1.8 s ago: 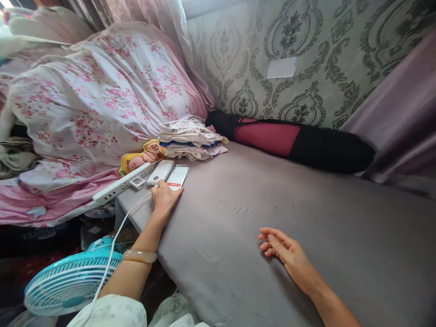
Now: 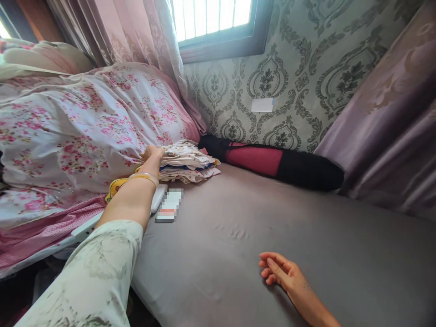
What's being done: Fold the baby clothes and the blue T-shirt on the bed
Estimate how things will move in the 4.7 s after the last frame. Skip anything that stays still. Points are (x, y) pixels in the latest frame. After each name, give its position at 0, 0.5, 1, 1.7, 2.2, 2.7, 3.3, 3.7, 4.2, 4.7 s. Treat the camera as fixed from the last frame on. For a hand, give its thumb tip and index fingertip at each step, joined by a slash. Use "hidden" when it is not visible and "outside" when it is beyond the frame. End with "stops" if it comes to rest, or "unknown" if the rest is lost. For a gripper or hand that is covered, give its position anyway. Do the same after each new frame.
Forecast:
white lion-print baby shirt: hidden (196, 142) (234, 181) (248, 220) (273, 222) (281, 229) (292, 228) (287, 215) (302, 178) (303, 194)
right hand: (267, 257)/(258, 259) (268, 257)/(259, 259) (270, 247)/(261, 250) (274, 203)/(271, 201) (305, 203)/(304, 199) (329, 211)/(330, 208) (365, 225)/(360, 213) (379, 203)/(371, 205) (404, 165)/(389, 165) (389, 171)/(378, 174)

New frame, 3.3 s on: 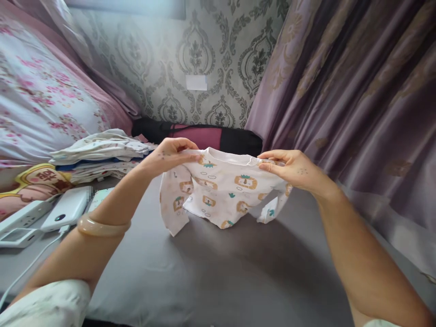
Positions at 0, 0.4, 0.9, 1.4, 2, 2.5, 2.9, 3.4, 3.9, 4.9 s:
white lion-print baby shirt: (225, 186) (222, 178) (231, 145) (234, 158) (235, 159) (232, 173) (235, 155) (236, 223) (226, 225) (224, 209)
left hand: (203, 157)/(199, 153) (197, 133)/(196, 134) (203, 115)/(202, 117) unknown
right hand: (258, 167)/(258, 161) (264, 150)/(262, 154) (273, 123)/(270, 125) (270, 129)/(268, 133) (264, 140)/(261, 145) (267, 133)/(266, 139) (273, 135)/(272, 139) (286, 143)/(281, 149) (247, 184)/(246, 185) (243, 177)/(244, 181)

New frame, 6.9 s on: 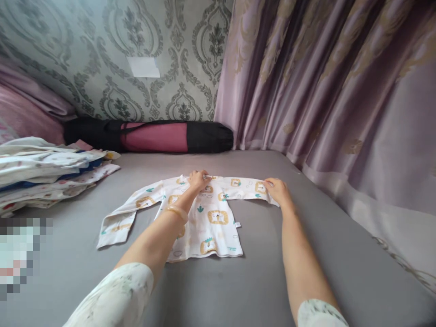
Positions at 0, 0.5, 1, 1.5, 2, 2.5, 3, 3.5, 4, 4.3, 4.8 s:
left hand: (209, 178)/(207, 176) (210, 177)/(209, 174) (225, 185)/(227, 184) (228, 189)/(230, 183) (228, 191)/(227, 188) (242, 262)/(236, 244) (237, 239)/(236, 247) (236, 237)/(234, 239) (244, 254)/(239, 231) (248, 259)/(241, 234) (248, 261)/(242, 234)
right hand: (264, 183)/(262, 182) (275, 186)/(278, 190) (274, 182)/(275, 182) (277, 184)/(277, 181) (273, 183)/(273, 178) (231, 199)/(227, 200) (233, 193)/(228, 196) (238, 188)/(230, 188) (228, 182)/(227, 178) (227, 182)/(228, 176) (204, 188)/(206, 179)

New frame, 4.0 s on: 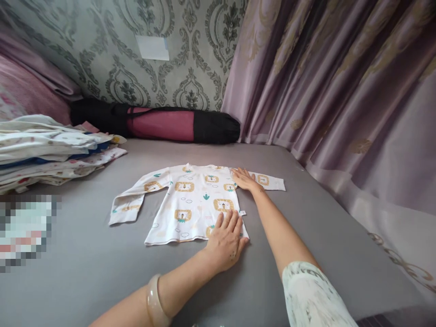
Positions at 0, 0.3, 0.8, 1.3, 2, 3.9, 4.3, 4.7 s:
left hand: (247, 239)/(243, 219) (251, 244)/(244, 221) (251, 245)/(245, 222) (218, 243)/(218, 222) (123, 207)/(118, 208) (98, 188)/(86, 182) (93, 182)/(89, 173) (95, 184)/(104, 177)
right hand: (233, 173)/(232, 169) (232, 173)/(233, 168) (210, 177)/(211, 169) (206, 175)/(211, 167) (183, 178)/(183, 170) (174, 174)/(178, 166) stops

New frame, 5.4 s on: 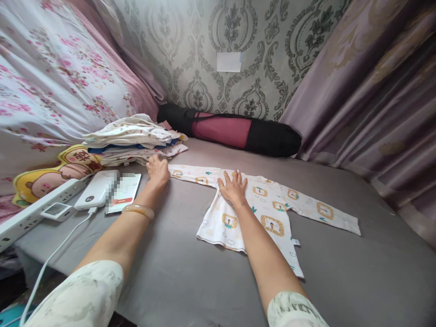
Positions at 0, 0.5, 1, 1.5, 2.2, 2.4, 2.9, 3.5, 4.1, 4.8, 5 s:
left hand: (167, 168)/(169, 164) (217, 179)/(218, 173) (191, 173)/(191, 167) (192, 179)/(188, 168) (210, 186)/(213, 187) (210, 185)/(213, 186) (209, 180)/(211, 182) (237, 204)/(235, 191) (236, 238)/(240, 215) (253, 236)/(246, 217) (265, 249)/(258, 219)

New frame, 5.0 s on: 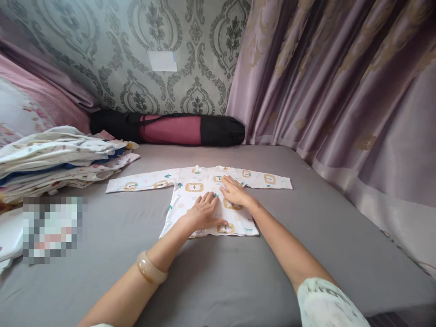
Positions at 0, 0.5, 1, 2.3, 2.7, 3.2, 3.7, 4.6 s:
left hand: (228, 223)/(221, 202) (231, 225)/(229, 207) (229, 218)/(227, 206) (231, 175)/(235, 173) (235, 167)/(237, 169) (235, 168)/(235, 169) (241, 177)/(240, 177) (241, 185)/(240, 174)
right hand: (221, 188)/(220, 179) (213, 175)/(219, 167) (225, 168)/(225, 162) (275, 181)/(283, 180) (275, 173)/(281, 170) (282, 168)/(289, 169) (274, 156)/(277, 158) (236, 154)/(236, 153)

